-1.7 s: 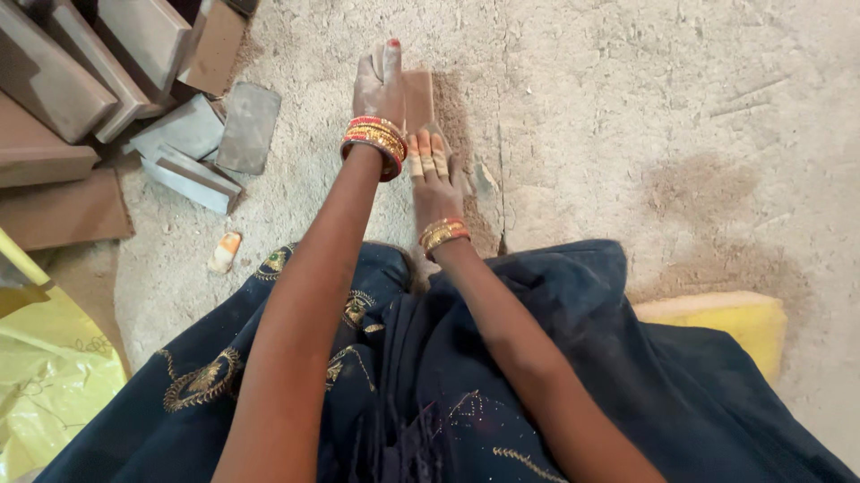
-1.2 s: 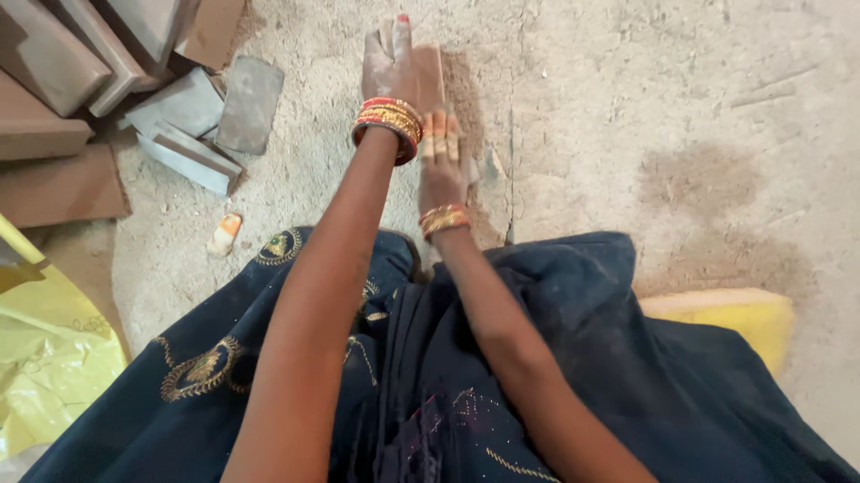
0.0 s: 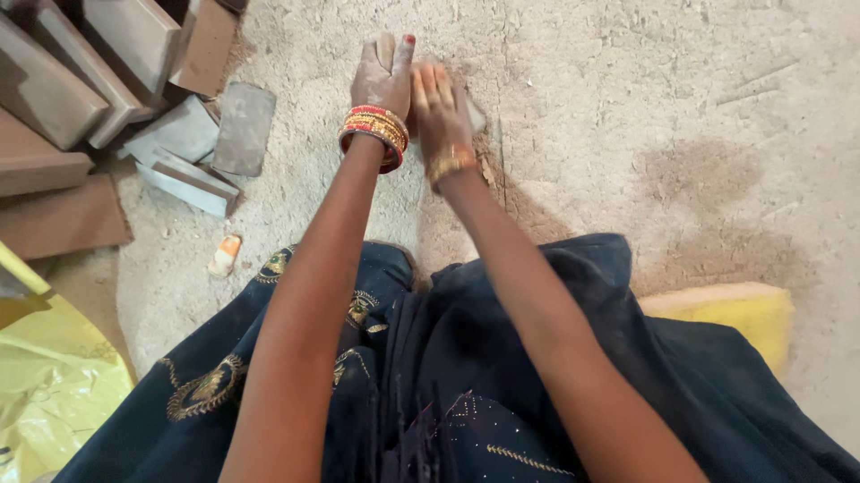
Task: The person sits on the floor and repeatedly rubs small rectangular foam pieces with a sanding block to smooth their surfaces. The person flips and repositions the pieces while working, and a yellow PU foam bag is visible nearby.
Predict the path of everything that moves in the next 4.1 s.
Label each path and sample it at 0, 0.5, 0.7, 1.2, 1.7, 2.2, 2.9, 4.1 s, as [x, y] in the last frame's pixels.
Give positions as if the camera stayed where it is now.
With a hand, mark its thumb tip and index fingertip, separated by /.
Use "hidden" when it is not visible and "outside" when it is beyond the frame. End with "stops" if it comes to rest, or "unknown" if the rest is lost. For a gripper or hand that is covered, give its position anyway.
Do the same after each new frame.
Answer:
grey sanding block: [470, 114] [471, 134] [473, 103] [454, 161] [428, 132] [427, 107] [436, 63] [435, 59]
right hand: [428, 126]/[417, 78] [425, 135]/[417, 93] [417, 101]/[413, 61] [457, 183]/[451, 148] [421, 133]/[439, 145] [415, 112]/[426, 91] [438, 71]/[446, 86] [421, 74]/[441, 81]

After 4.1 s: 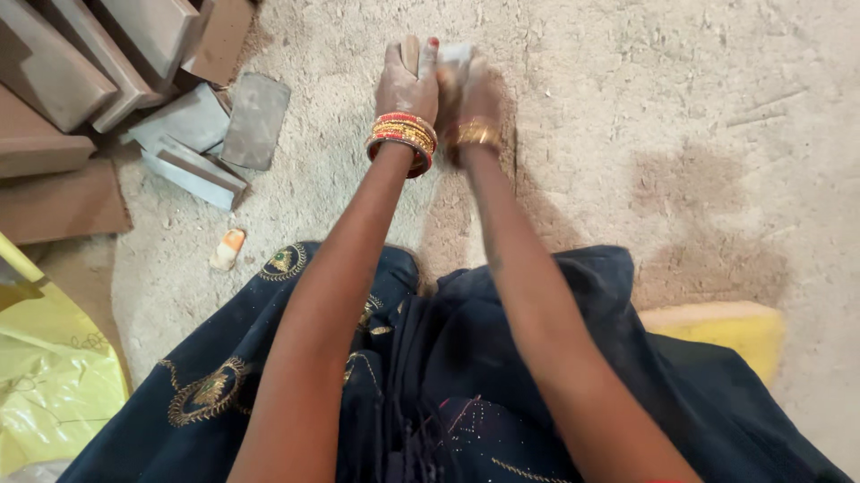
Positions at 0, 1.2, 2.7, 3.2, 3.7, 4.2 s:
brown T-shaped foam piece: [427, 86] [434, 94] [424, 81] [424, 83] [432, 95] [382, 124]
grey sanding block: [456, 63] [478, 84] [482, 83] [487, 98] [477, 191] [517, 137]
left hand: [433, 42]/[412, 53] [432, 40]/[409, 51] [432, 60]/[407, 44] [430, 60]/[405, 42] [425, 70]/[403, 37] [349, 141]/[353, 103]
right hand: [441, 78]/[459, 86] [469, 97]/[480, 80] [449, 110]/[448, 57] [442, 122]/[433, 77] [436, 184]/[436, 146] [509, 171]/[513, 140]

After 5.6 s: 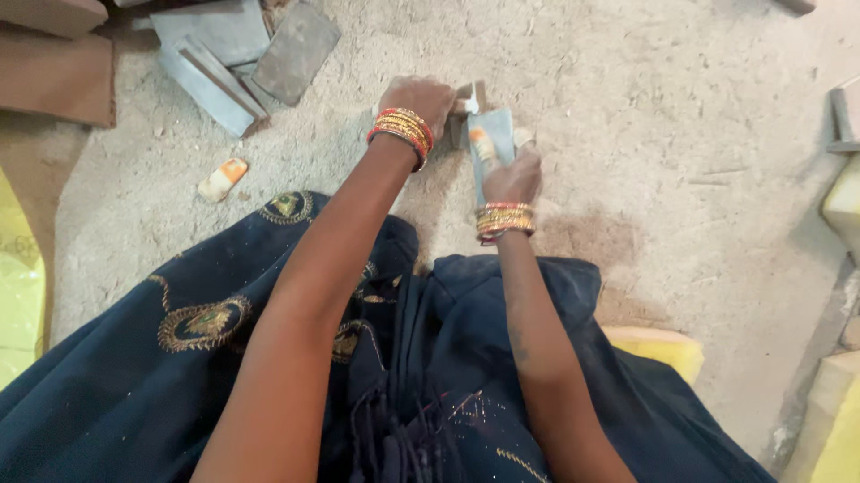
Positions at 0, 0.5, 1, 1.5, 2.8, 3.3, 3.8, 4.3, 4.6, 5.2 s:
grey sanding block: [492, 144] [496, 148] [491, 136] [492, 115] [481, 120] [480, 128] [500, 164] [489, 123] [490, 105] [488, 143]
right hand: [486, 135]/[507, 138] [486, 129]/[497, 142] [491, 127]/[496, 128] [486, 115]/[507, 123] [486, 138]/[508, 135] [485, 142]/[504, 147] [489, 153]/[519, 168] [488, 113]/[499, 128] [491, 108]/[510, 116] [485, 134]/[494, 141]

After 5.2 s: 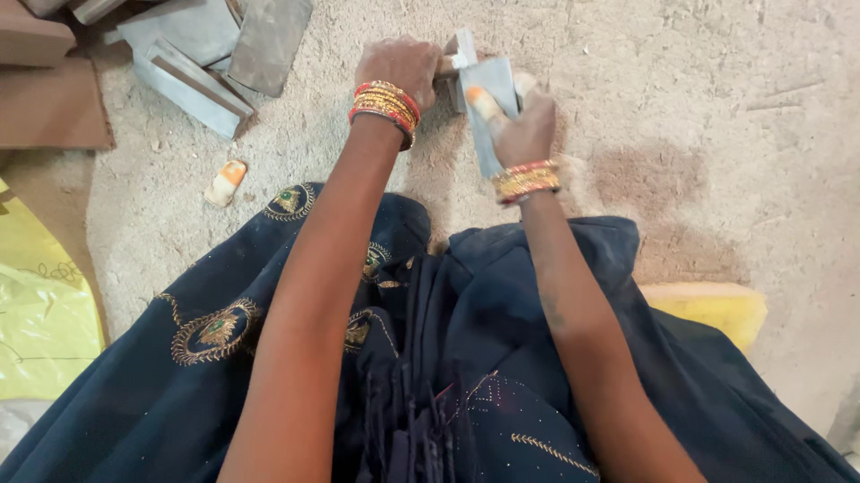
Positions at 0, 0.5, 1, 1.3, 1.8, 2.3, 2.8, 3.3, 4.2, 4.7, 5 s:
brown T-shaped foam piece: [447, 70] [449, 72] [445, 97] [443, 120] [456, 89] [448, 92] [450, 91] [447, 94] [453, 91] [475, 91] [502, 92]
grey sanding block: [489, 105] [489, 115] [494, 51] [513, 140] [492, 140] [484, 59] [484, 22] [489, 80] [533, 120] [521, 129] [515, 132]
left hand: [421, 78]/[423, 69] [420, 75]/[423, 69] [417, 113]/[428, 82] [420, 152]/[441, 69] [467, 154]/[442, 42] [462, 152]/[441, 39] [459, 150]/[438, 39] [460, 152]/[441, 40] [439, 143]/[441, 35] [477, 65]/[469, 7] [525, 75]/[495, 68]
right hand: [484, 95]/[495, 102] [482, 99]/[499, 99] [502, 37]/[514, 47] [517, 117]/[519, 129] [480, 126]/[493, 127] [477, 64]/[503, 63] [482, 31]/[511, 37] [490, 80]/[504, 90] [535, 110]/[552, 124] [527, 106]/[532, 111] [506, 126]/[519, 129]

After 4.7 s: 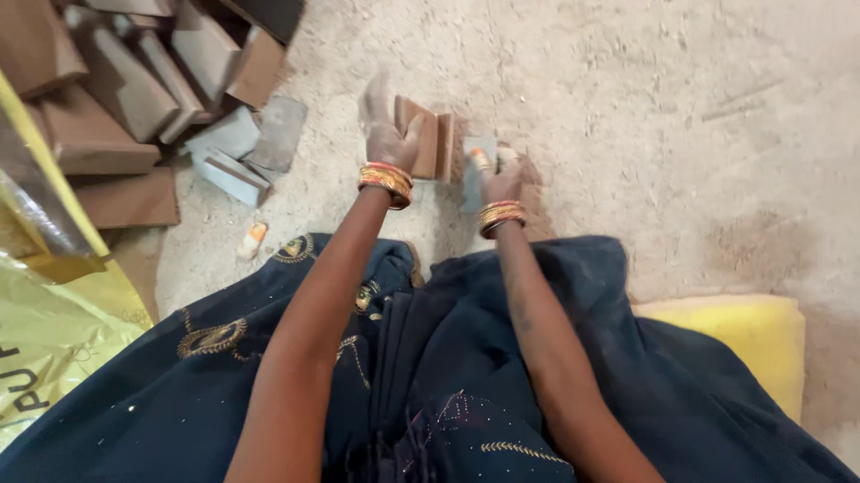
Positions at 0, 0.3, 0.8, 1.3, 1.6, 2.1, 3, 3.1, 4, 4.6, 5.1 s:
brown T-shaped foam piece: [423, 141] [453, 141] [451, 140] [448, 135] [445, 137] [444, 137] [427, 140] [423, 140] [409, 137] stops
grey sanding block: [478, 168] [472, 170] [467, 157] [465, 110] [460, 155] [458, 171] [466, 106] [473, 108] [446, 179] [451, 173] [457, 125]
left hand: [419, 121]/[405, 84] [464, 124]/[447, 125] [466, 120]/[452, 122] [467, 120]/[451, 120] [462, 124]/[447, 124] [455, 125]/[443, 125] [439, 116]/[429, 119] [427, 116]/[420, 119] [405, 125]/[388, 118] [397, 124]/[385, 120] [409, 123]/[394, 119]
right hand: [476, 148]/[487, 153] [462, 166]/[476, 168] [462, 150]/[478, 147] [461, 119]/[470, 131] [451, 154]/[477, 151] [451, 156]/[475, 161] [462, 97]/[468, 115] [475, 95]/[473, 109] [438, 156]/[445, 160] [440, 151]/[452, 158] [449, 122]/[468, 133]

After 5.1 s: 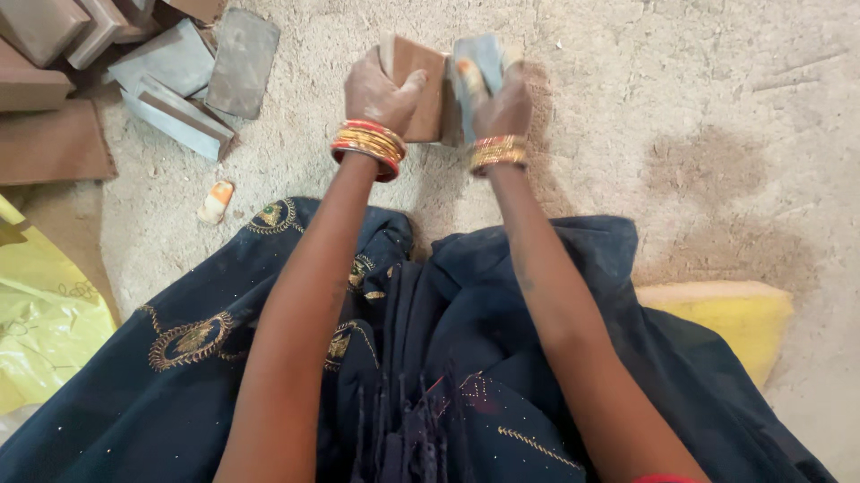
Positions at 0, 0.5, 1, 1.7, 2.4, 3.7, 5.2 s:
brown T-shaped foam piece: [418, 90] [446, 69] [477, 76] [479, 46] [473, 79] [445, 47] [409, 45]
grey sanding block: [477, 75] [481, 42] [491, 144] [522, 101] [525, 112] [545, 88] [459, 134]
left hand: [421, 72]/[400, 62] [460, 71]/[440, 74] [485, 55]/[470, 66] [484, 26]/[475, 35] outside outside [397, 5]/outside
right hand: [467, 71]/[488, 86] [477, 39]/[499, 48] [486, 149]/[504, 144] [527, 88]/[534, 97] [492, 115]/[536, 96] [508, 91]/[530, 68] [454, 171]/[449, 140]

